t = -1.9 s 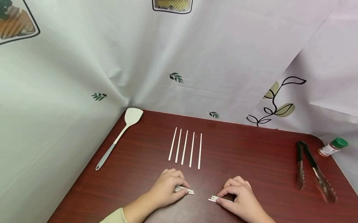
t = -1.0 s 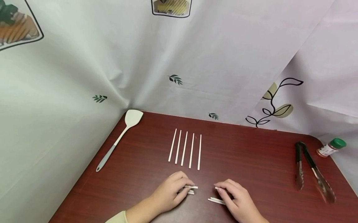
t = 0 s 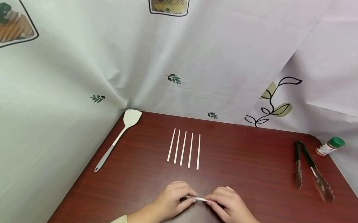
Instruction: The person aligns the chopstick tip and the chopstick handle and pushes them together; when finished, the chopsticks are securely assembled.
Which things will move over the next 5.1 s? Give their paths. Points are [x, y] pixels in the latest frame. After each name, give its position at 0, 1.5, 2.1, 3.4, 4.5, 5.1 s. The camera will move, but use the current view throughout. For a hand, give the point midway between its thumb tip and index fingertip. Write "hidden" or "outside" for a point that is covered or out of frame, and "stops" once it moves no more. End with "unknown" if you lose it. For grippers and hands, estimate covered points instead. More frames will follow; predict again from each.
white chopstick handle: [195, 198] [196, 198] [197, 199] [211, 186] [209, 174] [207, 165]
white chopstick tip: [216, 203] [215, 199] [214, 202] [226, 168] [210, 152] [206, 146]
left hand: [195, 202] [195, 203] [197, 205] [209, 198] [210, 182] [207, 172]
right hand: [205, 205] [205, 203] [204, 206] [224, 162] [208, 146] [204, 143]

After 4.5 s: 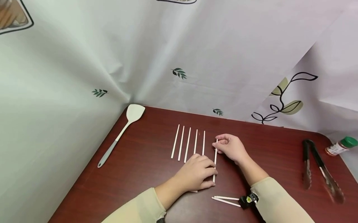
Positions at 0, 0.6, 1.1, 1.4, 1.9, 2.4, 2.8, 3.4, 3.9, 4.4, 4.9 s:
white chopstick handle: [214, 173] [212, 163] [211, 160] stops
white chopstick tip: [216, 151] [211, 144] stops
left hand: [215, 181] [212, 170] [211, 168] [211, 168] [214, 167] [198, 174] [192, 185] [192, 192] stops
right hand: [213, 144] [209, 141] [209, 138] [210, 138] [218, 139] [237, 158] [227, 185] [221, 201] [220, 203] stops

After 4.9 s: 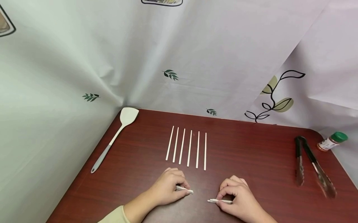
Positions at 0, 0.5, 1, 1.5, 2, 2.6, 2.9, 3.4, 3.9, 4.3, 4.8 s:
white chopstick handle: [183, 188] [185, 186] [189, 184] [196, 195] [197, 197] [197, 198] [198, 200] [199, 202] [199, 201] [210, 189] [217, 179]
white chopstick tip: [223, 201] [224, 190] [226, 191] [219, 200] [218, 203] [218, 201] [219, 202] [218, 204] [218, 204] [229, 182] [233, 160]
left hand: [187, 195] [190, 191] [191, 188] [197, 199] [198, 201] [199, 202] [199, 205] [200, 206] [201, 205] [203, 199] [213, 191]
right hand: [216, 205] [215, 193] [215, 192] [208, 201] [207, 204] [207, 203] [206, 205] [204, 207] [205, 206] [224, 184] [233, 157]

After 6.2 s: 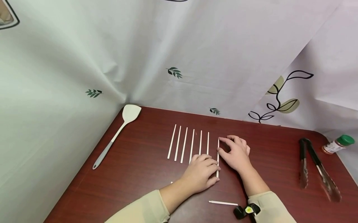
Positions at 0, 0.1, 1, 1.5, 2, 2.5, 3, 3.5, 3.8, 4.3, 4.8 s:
white chopstick handle: [218, 168] [218, 166] [218, 160] stops
white chopstick handle: [172, 183] [172, 183] [172, 183] [172, 183] [172, 183] [172, 183] [185, 187] [185, 187] [188, 184] [195, 191] [197, 194]
white chopstick tip: [224, 203] [224, 203] [224, 203] [224, 203] [224, 203] [224, 203] [223, 203] [224, 195] [224, 194] [221, 199] [219, 198]
left hand: [218, 177] [218, 175] [217, 168] [217, 168] [202, 167] [188, 181] [185, 190] [185, 189] [187, 188] [194, 194] [197, 197]
right hand: [218, 145] [217, 145] [215, 146] [216, 145] [223, 150] [224, 176] [211, 206] [213, 201] [213, 197] [208, 203] [207, 202]

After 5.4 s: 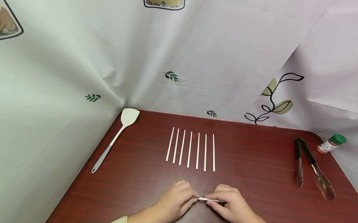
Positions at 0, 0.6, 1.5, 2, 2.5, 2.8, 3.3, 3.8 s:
white chopstick handle: [196, 198] [197, 199] [208, 193] [222, 195] [227, 186] [226, 175] [224, 163] [223, 160]
white chopstick tip: [218, 201] [218, 202] [224, 175] [228, 169] [228, 162] [225, 155] [222, 145] [221, 143]
left hand: [197, 202] [197, 203] [202, 206] [220, 208] [227, 195] [226, 183] [225, 172] [224, 169]
right hand: [204, 205] [202, 205] [224, 173] [227, 165] [226, 157] [223, 149] [220, 142] [220, 141]

